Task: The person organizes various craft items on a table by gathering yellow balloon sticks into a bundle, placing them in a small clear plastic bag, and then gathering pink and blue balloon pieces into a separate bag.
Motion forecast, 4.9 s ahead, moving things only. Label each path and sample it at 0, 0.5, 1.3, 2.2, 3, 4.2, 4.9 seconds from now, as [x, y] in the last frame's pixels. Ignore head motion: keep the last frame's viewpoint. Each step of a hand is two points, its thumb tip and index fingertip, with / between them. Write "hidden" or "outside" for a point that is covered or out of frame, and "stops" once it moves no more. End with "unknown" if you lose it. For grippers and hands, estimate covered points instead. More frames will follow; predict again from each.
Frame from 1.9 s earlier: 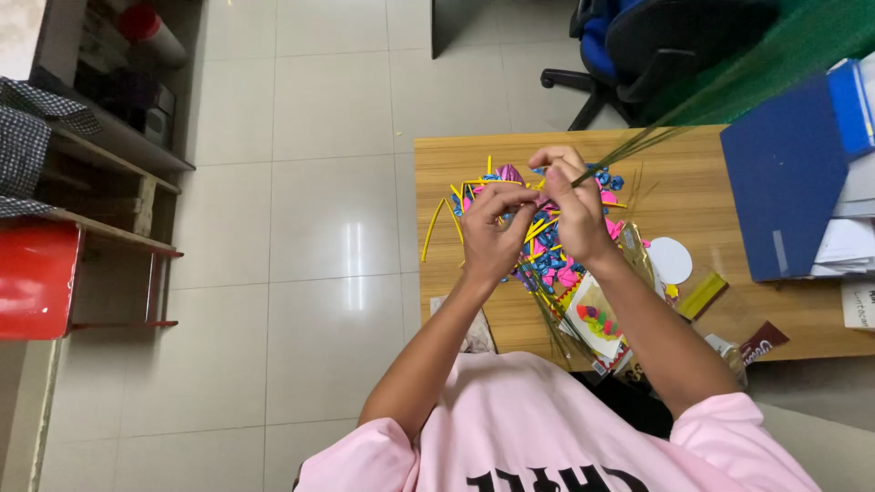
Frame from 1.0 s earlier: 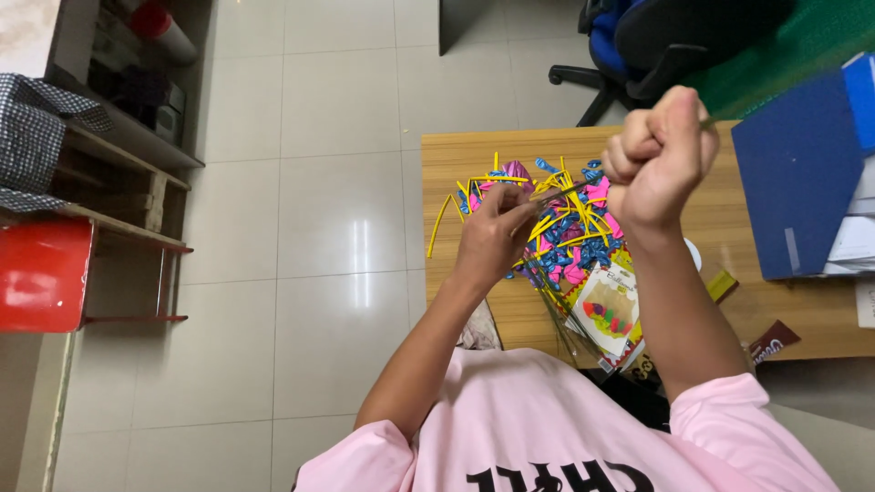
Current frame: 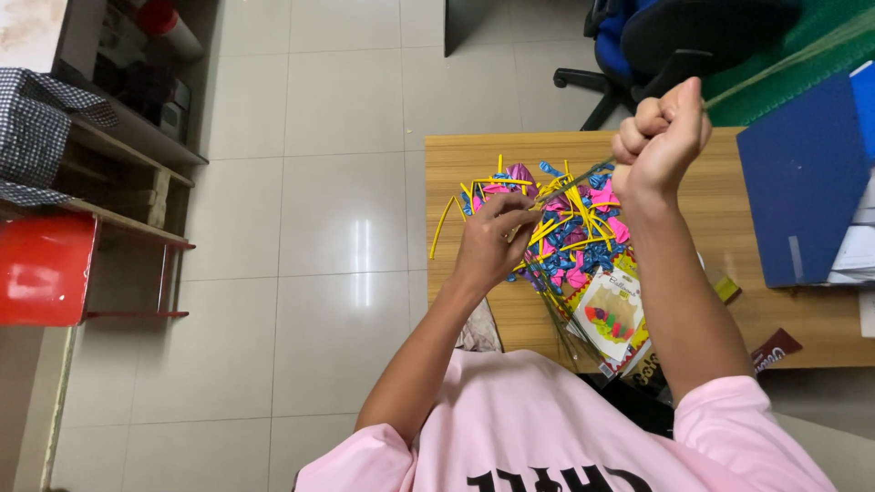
bundle of thin green wires: [670, 126] [659, 134] [593, 132] [573, 156] [579, 170] [573, 193] [555, 198]
left hand: [531, 225]/[538, 215] [535, 228]/[544, 216] [543, 213]/[541, 188] [530, 203]/[532, 187] [531, 201]/[529, 191] [540, 200]/[537, 194] [540, 200]/[537, 192]
right hand: [703, 80]/[674, 121] [680, 88]/[653, 133] [569, 124]/[570, 160] [550, 144]/[540, 167] [569, 155]/[570, 184] [648, 118]/[631, 167] [582, 161]/[579, 176]

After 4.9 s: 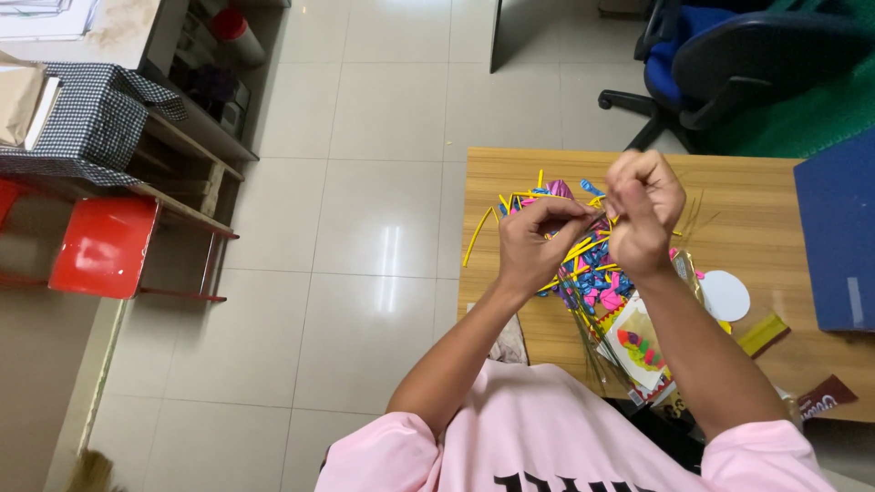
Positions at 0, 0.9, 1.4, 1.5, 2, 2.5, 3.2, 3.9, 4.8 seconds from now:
right hand: [632, 181]/[627, 197] [662, 198]/[628, 222] [625, 210]/[599, 190] [618, 211]/[597, 188] [576, 212]/[580, 174] [559, 218]/[575, 174] [601, 223]/[587, 200] [596, 213]/[578, 210] [580, 225]/[570, 209]

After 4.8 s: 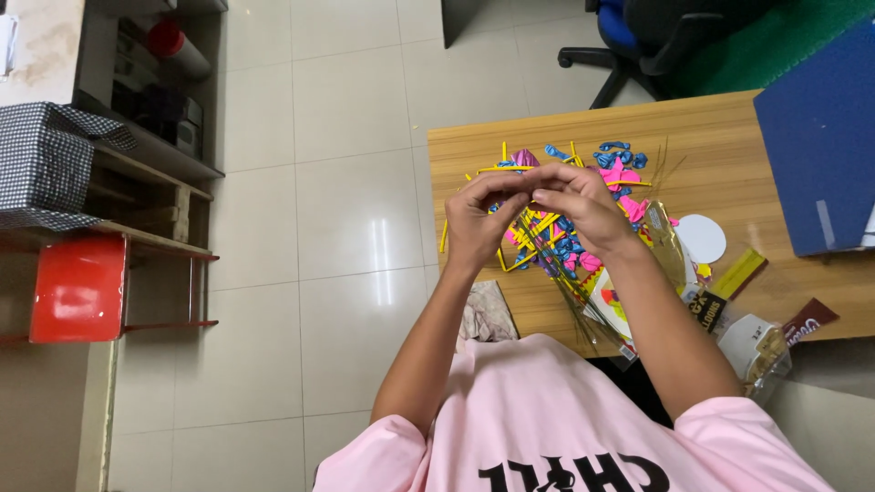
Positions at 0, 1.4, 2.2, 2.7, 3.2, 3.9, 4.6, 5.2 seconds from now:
bundle of thin green wires: hidden [479, 234] [515, 300] [541, 286] stops
long clear plastic sleeve: [529, 198] [479, 234] [515, 300] [541, 286] stops
bundle of thin green wires: [563, 284] [563, 284] [596, 229] [601, 236] [574, 239] [583, 234] [574, 225] [760, 126]
left hand: [524, 196]/[521, 181] [434, 208]/[436, 208] [472, 284]/[450, 276] [541, 255]/[540, 245] [474, 197]/[486, 224] [469, 200]/[481, 215] [473, 211]/[500, 199] [494, 247]/[530, 243]
right hand: [537, 194]/[525, 179] [544, 275]/[561, 251] [563, 261]/[566, 248] [562, 260]/[565, 254] [544, 300]/[546, 299] [546, 295]/[552, 301] [529, 264]/[534, 275] [770, 103]/[739, 152]

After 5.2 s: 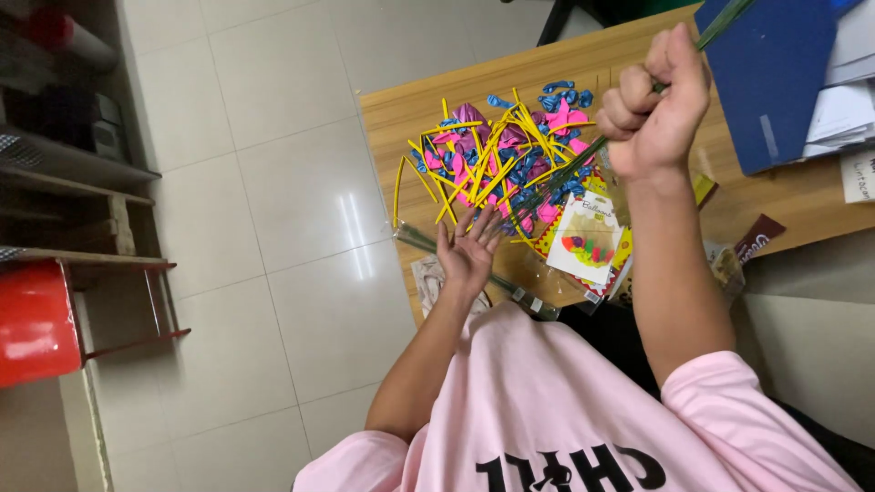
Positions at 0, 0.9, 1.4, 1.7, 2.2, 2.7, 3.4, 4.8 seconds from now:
bundle of thin green wires: [643, 102] [617, 108] [575, 111] [573, 110] [453, 169] [462, 208] [471, 208] [466, 196]
left hand: [439, 219]/[476, 208] [480, 187]/[506, 178] [497, 177]/[522, 165] [488, 182]/[517, 172] [454, 141]/[453, 168] [373, 130]/[402, 165] [405, 144]/[411, 158] [403, 144]/[415, 168]
right hand: [690, 29]/[665, 89] [655, 37]/[633, 80] [554, 118]/[545, 147] [551, 123]/[552, 162] [493, 230]/[497, 240] [514, 259]/[526, 270] [511, 245]/[520, 245] [494, 219]/[505, 230]

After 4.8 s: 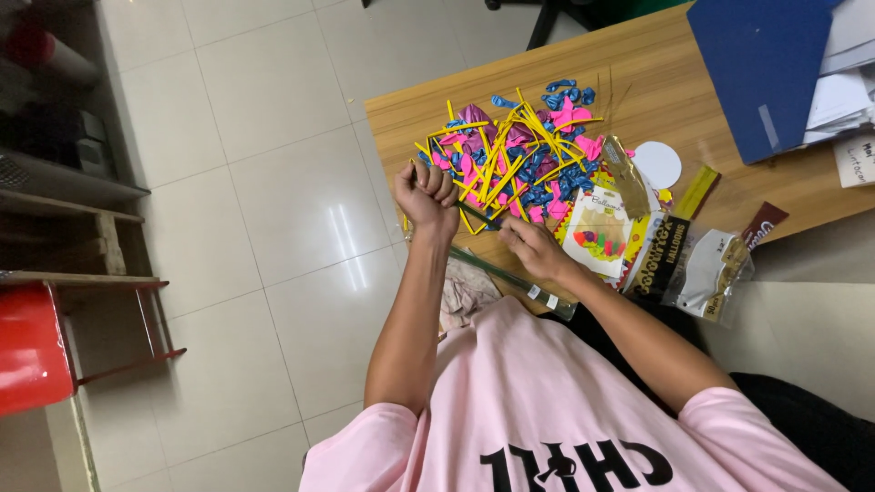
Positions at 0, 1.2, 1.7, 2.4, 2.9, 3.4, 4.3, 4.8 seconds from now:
bundle of thin green wires: [495, 272] [495, 272] [495, 272] [495, 272] [495, 272] [495, 272] [528, 258] hidden
long clear plastic sleeve: [495, 272] [495, 272] [495, 272] [495, 272] [495, 272] [495, 272] [528, 258] [559, 193]
bundle of thin green wires: [472, 210] [559, 241] [499, 160] [532, 149] [559, 134] [578, 135] [569, 112] [699, 159]
left hand: [409, 162]/[421, 184] [496, 256]/[487, 255] [475, 236]/[479, 246] [505, 245]/[507, 256] [505, 253]/[506, 267] [428, 253]/[397, 240] [503, 229]/[502, 220] [566, 210]/[562, 194]
right hand: [500, 232]/[511, 242] [493, 252]/[508, 252] [483, 225]/[484, 222] [501, 183]/[506, 208] [509, 179]/[516, 211] [526, 189]/[539, 214] [520, 195]/[520, 204] [582, 179]/[575, 188]

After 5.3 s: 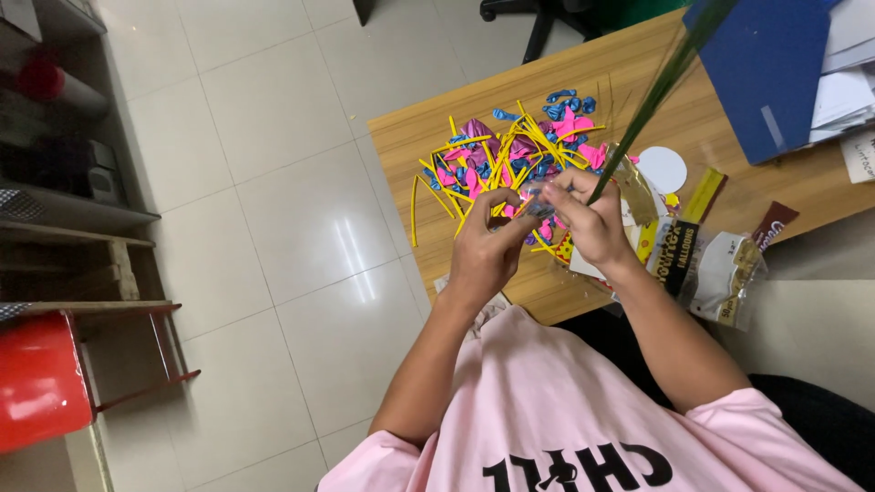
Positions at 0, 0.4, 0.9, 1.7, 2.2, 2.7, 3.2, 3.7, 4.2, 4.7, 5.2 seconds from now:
long clear plastic sleeve: [536, 208] [536, 209] [528, 222] [519, 219] [517, 212] [526, 194] [523, 189] [515, 190] [523, 187] [522, 182] [518, 188]
bundle of thin green wires: [636, 126] [714, 189] [656, 131] [578, 117] [560, 128] [580, 139] [578, 121] [549, 156] [557, 146] [555, 147] [524, 183]
left hand: [523, 229]/[535, 217] [537, 230]/[532, 217] [543, 226]/[527, 207] [534, 221]/[516, 194] [527, 211]/[517, 191] [527, 214]/[523, 191] [526, 209]/[524, 186] [514, 204]/[514, 185] [514, 200]/[509, 177] stops
right hand: [550, 187]/[542, 198] [667, 155]/[632, 167] [612, 107]/[586, 131] [529, 127]/[518, 152] [510, 156]/[507, 160] [538, 154]/[525, 125] [553, 115]/[547, 158] [556, 214]/[521, 166] [516, 131]/[530, 163] [528, 142]/[534, 154] [533, 159]/[534, 164]

